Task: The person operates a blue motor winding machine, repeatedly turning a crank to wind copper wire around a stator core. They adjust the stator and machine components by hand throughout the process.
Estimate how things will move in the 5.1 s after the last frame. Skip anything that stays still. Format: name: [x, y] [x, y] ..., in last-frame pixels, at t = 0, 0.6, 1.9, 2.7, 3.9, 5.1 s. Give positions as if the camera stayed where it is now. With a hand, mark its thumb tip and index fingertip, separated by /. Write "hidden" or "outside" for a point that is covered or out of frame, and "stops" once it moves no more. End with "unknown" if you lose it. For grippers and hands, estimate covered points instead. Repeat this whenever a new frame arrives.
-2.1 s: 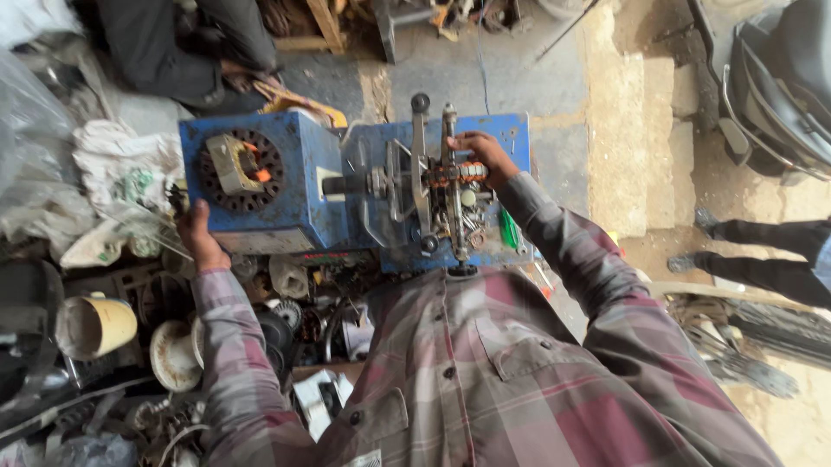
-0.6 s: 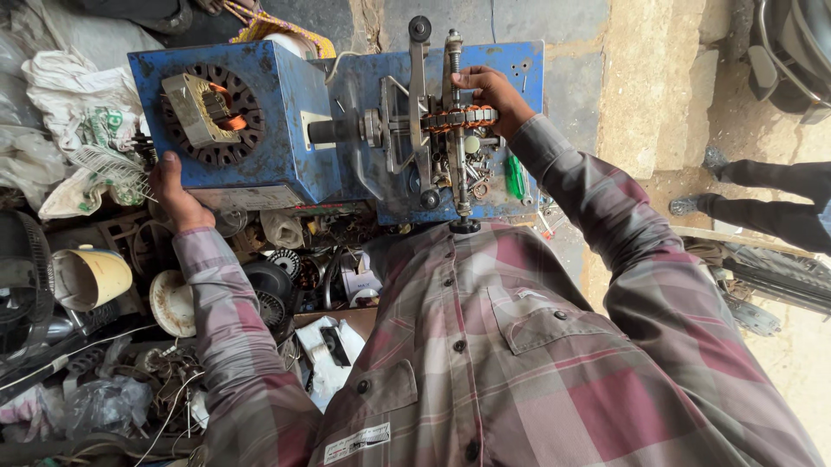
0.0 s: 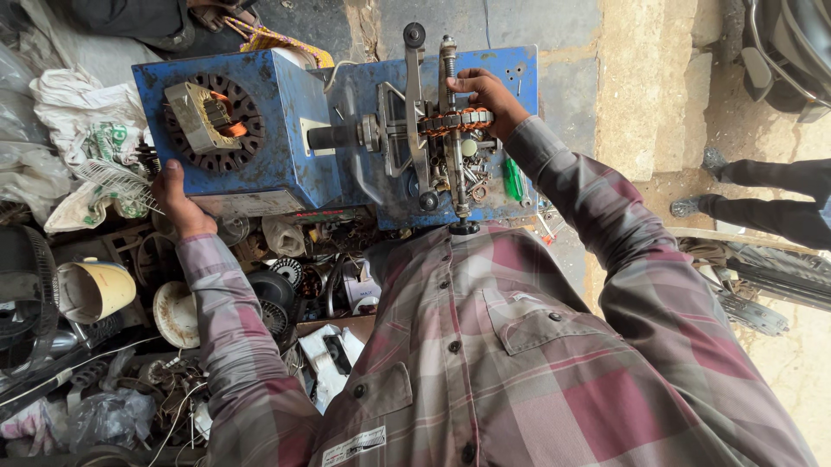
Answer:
round stator with copper windings: [456, 121] [456, 121] [459, 120] [460, 120] [457, 117] [483, 124]
left hand: [172, 165]/[180, 161] [174, 165]/[177, 157] [172, 166]/[170, 162] [174, 165]/[175, 163] [397, 117]/[390, 78] [473, 167]/[471, 155]
right hand: [451, 81]/[456, 76] [451, 81]/[454, 77] [453, 80]/[457, 77] [454, 78]/[457, 76] [441, 143]/[465, 95] [491, 143]/[495, 122]

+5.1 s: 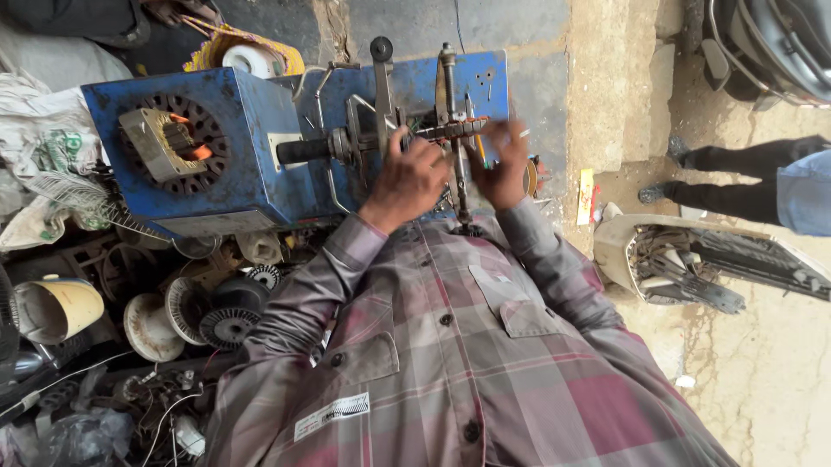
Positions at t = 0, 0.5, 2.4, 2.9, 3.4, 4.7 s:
round stator with copper windings: [457, 128] [458, 128] [436, 126] [431, 131] stops
left hand: [449, 170]/[447, 158] [443, 118]/[433, 115] unknown
right hand: [466, 146]/[469, 126] [449, 167]/[452, 141] [444, 126]/[440, 116] [432, 133]/[431, 121] [493, 58]/[470, 54] [442, 67]/[432, 72]

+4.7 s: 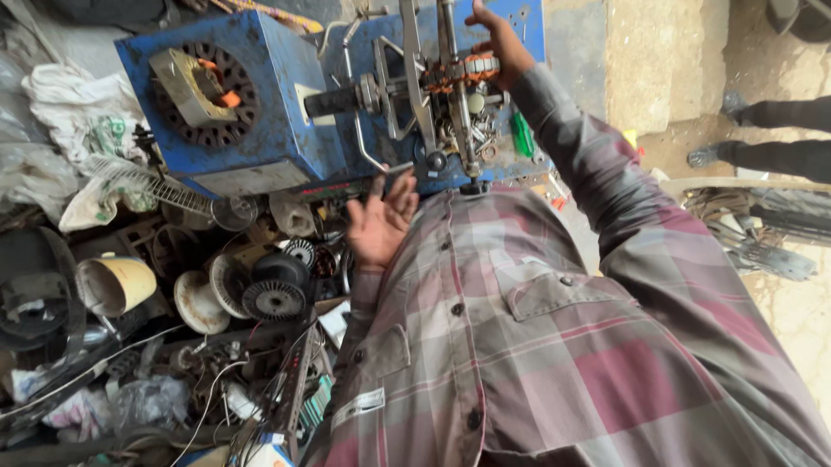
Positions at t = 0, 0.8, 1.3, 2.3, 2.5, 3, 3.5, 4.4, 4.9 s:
bent metal winding arm: [357, 123] [346, 96] hidden hidden hidden hidden hidden hidden hidden
left hand: [352, 204]/[380, 185] [330, 179]/[344, 177] [218, 207]/[210, 201] [172, 160]/[172, 148] [171, 160]/[173, 148] [171, 162]/[173, 150] [173, 165]/[174, 153] [170, 158]/[170, 145] [172, 157]/[170, 147]
right hand: [476, 1]/[464, 14] [435, 42]/[443, 9] [437, 37]/[445, 10] [453, 50]/[451, 31] [453, 48]/[450, 31] [454, 50]/[452, 30] stops

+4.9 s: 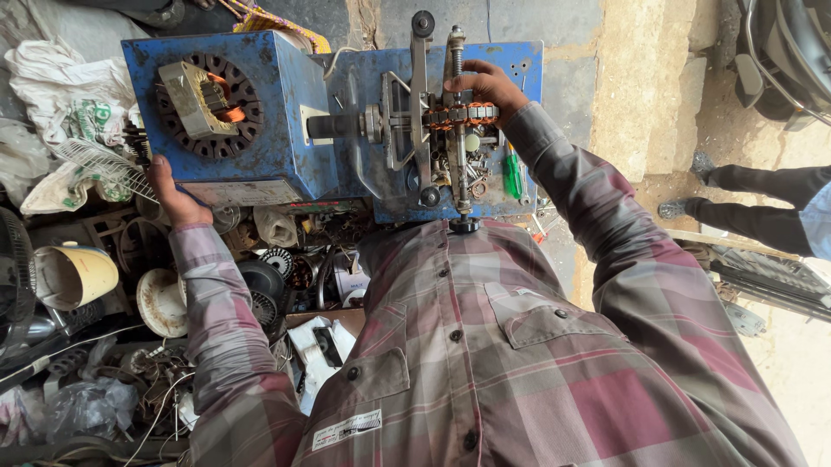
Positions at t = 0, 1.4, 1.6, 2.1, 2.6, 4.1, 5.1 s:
round stator with copper windings: [462, 114] [464, 126] [468, 142] [473, 158] [469, 155] [467, 109] [482, 101]
left hand: [156, 157]/[154, 146] [157, 175]/[162, 158] [162, 193]/[166, 166] [166, 209]/[180, 182] [168, 214]/[179, 185] [163, 140]/[167, 133] [191, 132]/[202, 133]
right hand: [452, 89]/[456, 67] [454, 98]/[456, 73] [461, 110]/[463, 85] [464, 128]/[465, 97] [460, 126]/[463, 97] [460, 82]/[461, 62] [470, 67]/[472, 50]

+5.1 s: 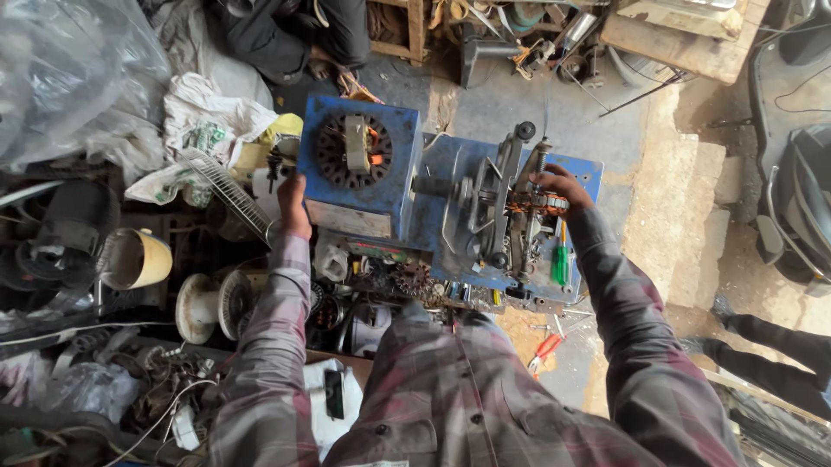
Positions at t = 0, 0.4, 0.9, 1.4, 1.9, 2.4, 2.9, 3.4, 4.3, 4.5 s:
round stator with copper windings: [536, 202] [536, 195] [532, 200] [529, 210] stops
left hand: [298, 172]/[304, 175] [301, 166]/[307, 171] [293, 167]/[295, 170] [280, 184]/[277, 176] [279, 187]/[274, 181] [277, 189]/[270, 181] stops
right hand: [533, 174]/[534, 161] [531, 166]/[534, 157] [528, 171]/[532, 160] [526, 185]/[529, 172] stops

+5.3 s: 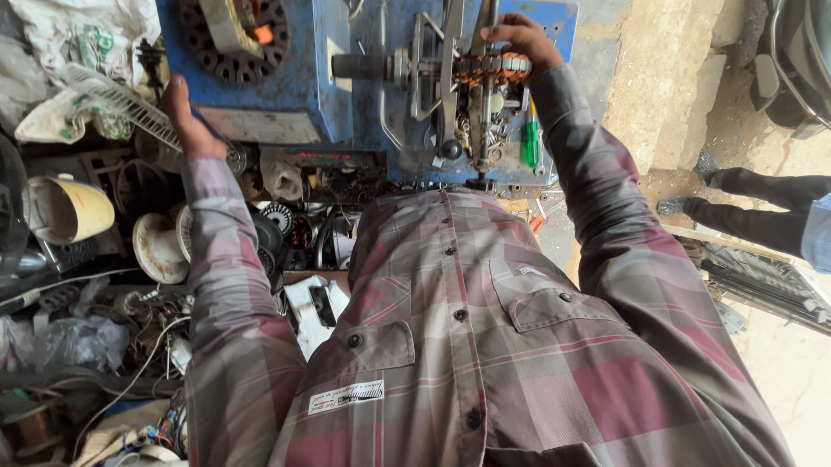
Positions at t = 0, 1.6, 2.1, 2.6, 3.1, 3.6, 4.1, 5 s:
round stator with copper windings: [493, 66] hidden hidden [491, 59] [491, 63] [515, 73] stops

